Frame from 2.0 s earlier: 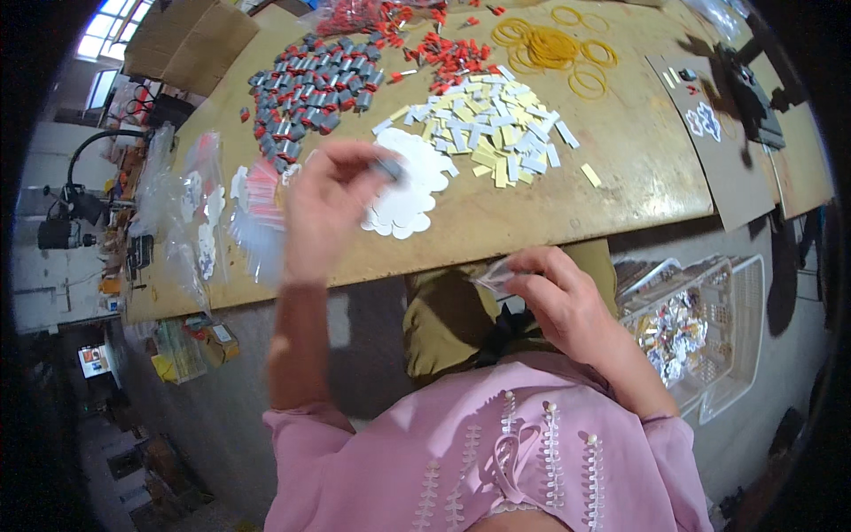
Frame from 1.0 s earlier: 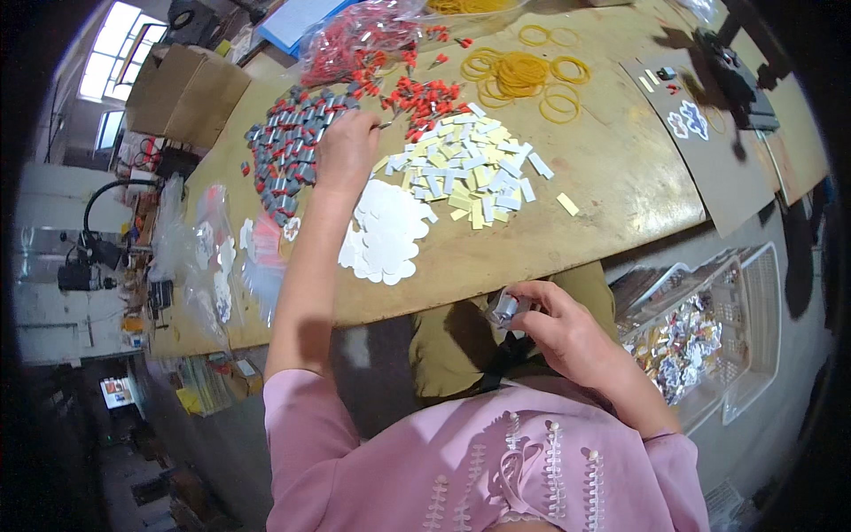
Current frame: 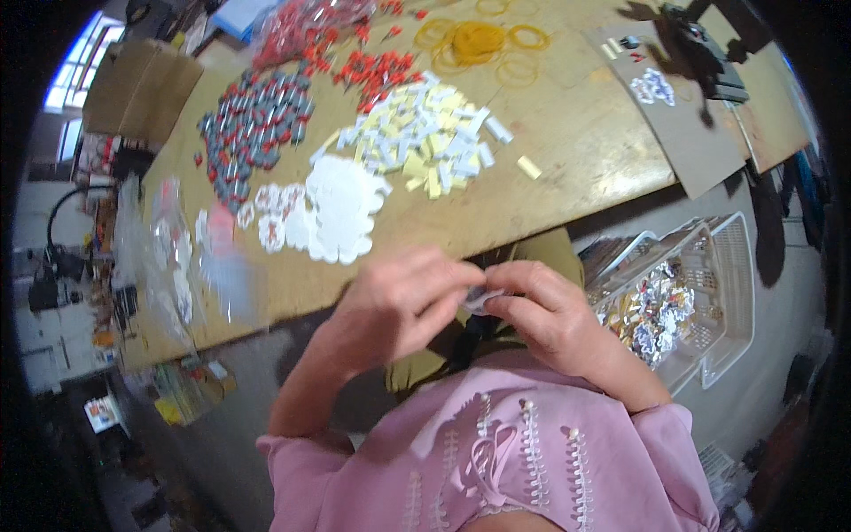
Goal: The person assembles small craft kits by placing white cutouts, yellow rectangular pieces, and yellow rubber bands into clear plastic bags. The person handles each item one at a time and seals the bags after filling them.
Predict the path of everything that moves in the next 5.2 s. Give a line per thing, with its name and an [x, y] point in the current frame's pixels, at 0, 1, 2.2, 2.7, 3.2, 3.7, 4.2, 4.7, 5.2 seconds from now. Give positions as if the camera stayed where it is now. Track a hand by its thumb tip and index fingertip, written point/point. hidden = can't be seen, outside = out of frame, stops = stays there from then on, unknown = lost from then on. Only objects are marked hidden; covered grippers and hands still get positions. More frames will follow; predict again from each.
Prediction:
small clear zip bag: [483, 299] [530, 266] [519, 278] [539, 267] [520, 269] [478, 299] [468, 313] [461, 317] [449, 301]
bunch of yellow rubber bands: [516, 69] [516, 69] [525, 111] [532, 119] [548, 234] [488, 293] [478, 307] [457, 307] [437, 308]
left hand: [455, 290]/[469, 275] [501, 50]/[492, 45] [521, 128]/[522, 88] [519, 116]/[511, 108] [526, 229]/[525, 213] [455, 313]/[466, 307] [452, 345]/[462, 302] [458, 337]/[452, 314] [457, 315]/[449, 286]
right hand: [503, 315]/[494, 299] [550, 289]/[547, 277] [545, 299]/[540, 288] [562, 286]/[557, 273] [541, 289]/[530, 274] [496, 321]/[481, 306] [484, 329]/[476, 311] [480, 325]/[467, 315] [490, 306]/[475, 300]

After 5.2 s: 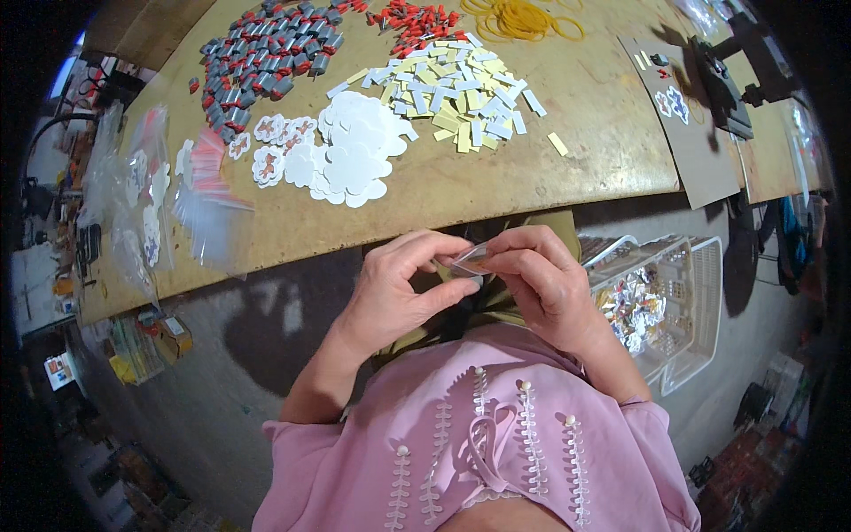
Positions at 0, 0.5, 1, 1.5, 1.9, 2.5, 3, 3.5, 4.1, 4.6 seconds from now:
small clear zip bag: [461, 263] [475, 274] [472, 268] [473, 267] [484, 275] [483, 287] [483, 288] [654, 287] hidden hidden
bunch of yellow rubber bands: [445, 270] [472, 276] hidden hidden hidden [482, 290] [481, 291] hidden hidden hidden
small clear zip bag: hidden hidden hidden hidden hidden hidden hidden hidden [323, 255] [430, 273]
left hand: [468, 279]/[464, 247] [455, 261]/[456, 259] [478, 260]/[469, 254] [480, 265]/[473, 255] [464, 278]/[457, 276] [464, 275]/[461, 263] [452, 268]/[463, 272] [299, 244]/[290, 239] [339, 275]/[340, 264] [422, 312]/[432, 296]
right hand: [502, 275]/[491, 265] [502, 259]/[497, 248] [491, 255]/[491, 249] [495, 260]/[493, 252] [508, 268]/[507, 261] [518, 300]/[514, 283] [497, 283]/[488, 281] [654, 277]/[656, 274] [511, 262]/[507, 265] [471, 280]/[465, 297]

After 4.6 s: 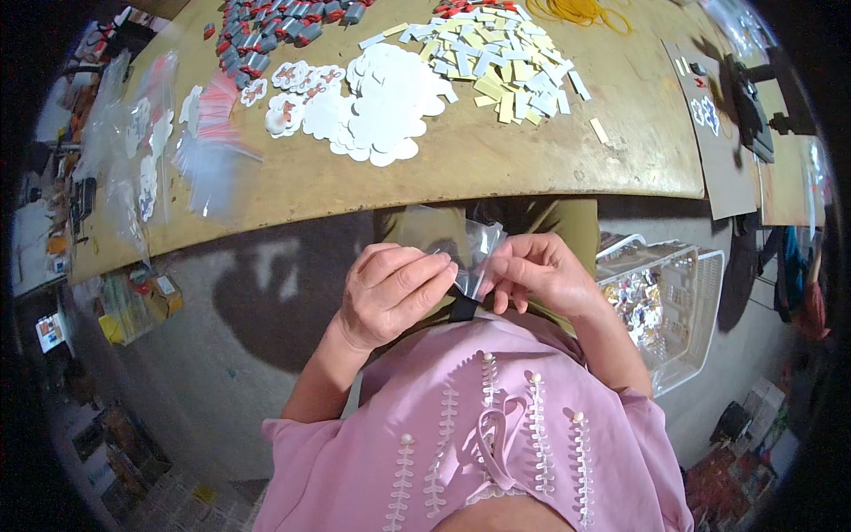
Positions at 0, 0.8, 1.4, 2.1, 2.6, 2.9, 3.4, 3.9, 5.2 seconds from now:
small clear zip bag: [449, 246] [484, 255] [482, 243] [479, 262] [475, 232] [471, 252] [466, 262] stops
white cutout with blue cartoon print: hidden hidden hidden [373, 137] [425, 206] [466, 247] [467, 254] [467, 259] [464, 264]
small white cutout with brown cartoon print: [281, 118] [281, 118] [281, 118] [281, 118] [281, 118] [281, 118] [281, 118] [281, 118] [312, 120]
left hand: [437, 287]/[451, 271] [480, 263]/[475, 251] [464, 276]/[462, 272] [379, 137]/[373, 123] [397, 218]/[393, 207] [444, 260]/[445, 246] [450, 278]/[452, 265] [371, 184]/[361, 159] [306, 134]/[304, 128]
right hand: [492, 258]/[483, 276] [484, 248]/[492, 265] [496, 251]/[500, 243] [505, 282]/[489, 267] [501, 267]/[488, 249] [491, 278]/[476, 261] [488, 287]/[470, 271] [492, 272]/[487, 262] [495, 280]/[487, 268]

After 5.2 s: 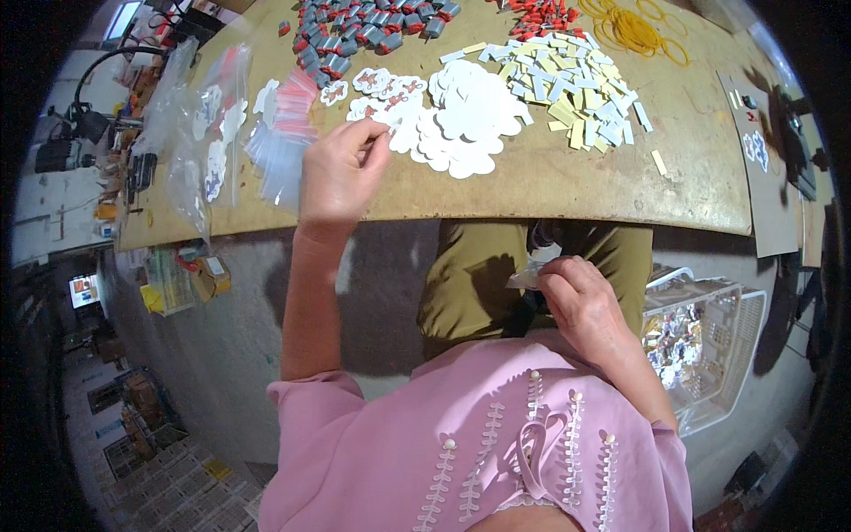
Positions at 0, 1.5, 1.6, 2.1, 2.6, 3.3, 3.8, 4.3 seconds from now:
small clear zip bag: [525, 279] [541, 268] [544, 263] [555, 250] [562, 264] [567, 261] [564, 259] [576, 261]
white cutout with blue cartoon print: [524, 281] [539, 271] [542, 266] hidden hidden hidden hidden hidden
small gray motor with red cap: hidden [340, 70] [338, 69] [450, 153] [564, 266] hidden hidden hidden
yellow rectangular foam piece: [658, 162] [658, 162] [658, 162] [658, 162] [658, 162] [637, 148] [622, 136] [608, 98]
left hand: [385, 140]/[383, 134] [342, 73]/[334, 60] [356, 73]/[349, 62] [532, 270]/[552, 256] [538, 126]/[546, 118] [618, 140]/[620, 128] [612, 126]/[615, 114] [607, 108]/[600, 104]
right hand: [551, 298]/[545, 286] [555, 301]/[553, 282] [558, 297]/[557, 277] [548, 290]/[551, 262] [573, 296]/[576, 278] [574, 296]/[579, 281] [574, 293]/[578, 277] [591, 287]/[590, 272]

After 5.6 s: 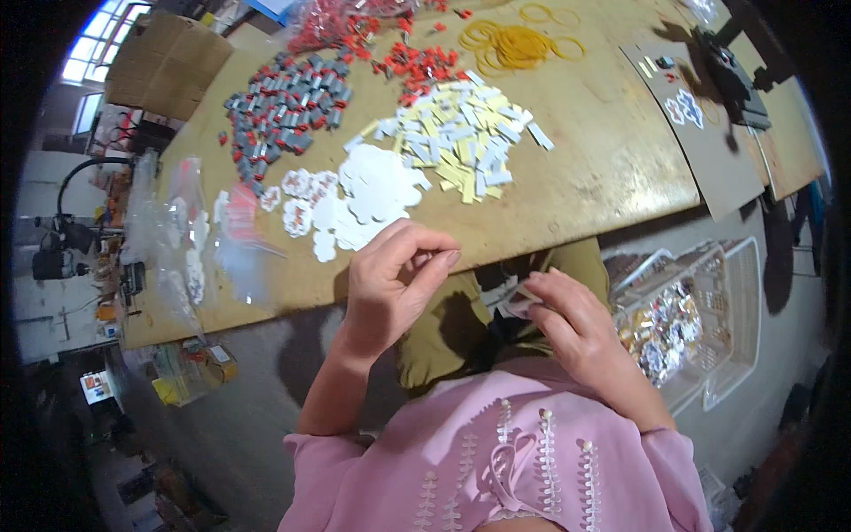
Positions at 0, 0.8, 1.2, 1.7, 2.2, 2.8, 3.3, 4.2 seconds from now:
small clear zip bag: [521, 301] [539, 282] [544, 275] [553, 267] [555, 267] [555, 273] [548, 278] [541, 273]
small red pins: hidden [392, 75] [549, 264] [552, 271] [555, 270] [558, 273] [551, 279] [542, 272]
bunch of yellow rubber bands: hidden hidden hidden [489, 65] [559, 143] [559, 143] [566, 150] [570, 198]
left hand: [445, 252]/[443, 243] [400, 88]/[392, 78] [545, 268]/[551, 254] [484, 73]/[485, 63] [556, 73]/[554, 65] [543, 62]/[538, 59] [555, 163]/[548, 153] [552, 200]/[555, 186]
right hand: [533, 321]/[535, 306] [554, 302]/[556, 287] [551, 295]/[551, 275] [567, 295]/[569, 277] [567, 293]/[570, 277] [570, 296]/[572, 281] [564, 300]/[565, 285] [561, 297]/[560, 282]

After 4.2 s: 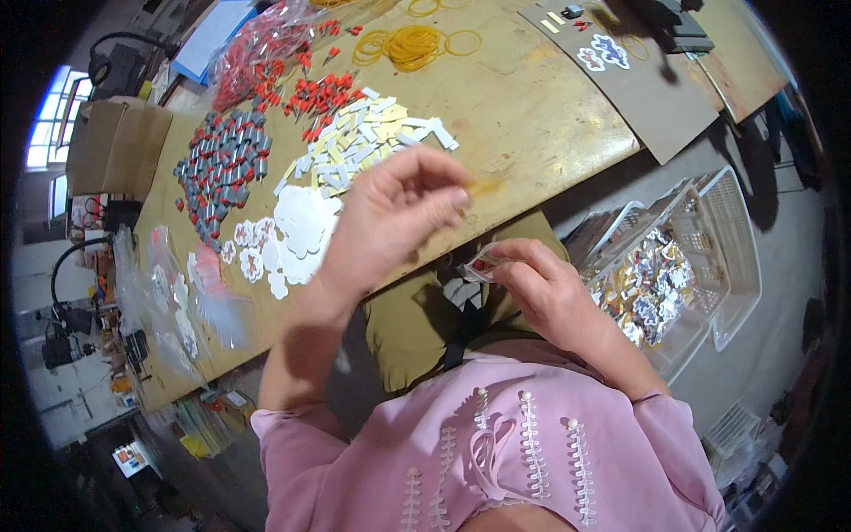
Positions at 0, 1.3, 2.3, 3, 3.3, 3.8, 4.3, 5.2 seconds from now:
small clear zip bag: [479, 267] [442, 320] [447, 319] [441, 324] [439, 320] [439, 312] [445, 310] [449, 314]
bunch of yellow rubber bands: [484, 188] [436, 301] [452, 314] [444, 321] [443, 316] [441, 307] [445, 309] [451, 313]
left hand: [459, 197]/[462, 181] [433, 324]/[431, 312] [438, 342]/[434, 331] [442, 349]/[428, 328] [444, 346]/[433, 323] [440, 338]/[425, 300] [438, 319]/[433, 312] [431, 313]/[430, 312]
right hand: [506, 286]/[499, 272] [459, 331]/[453, 317] [464, 334]/[452, 321] [461, 337]/[448, 324] [462, 334]/[451, 321] [463, 323]/[454, 314] [464, 314]/[457, 305] [465, 294]/[464, 292]

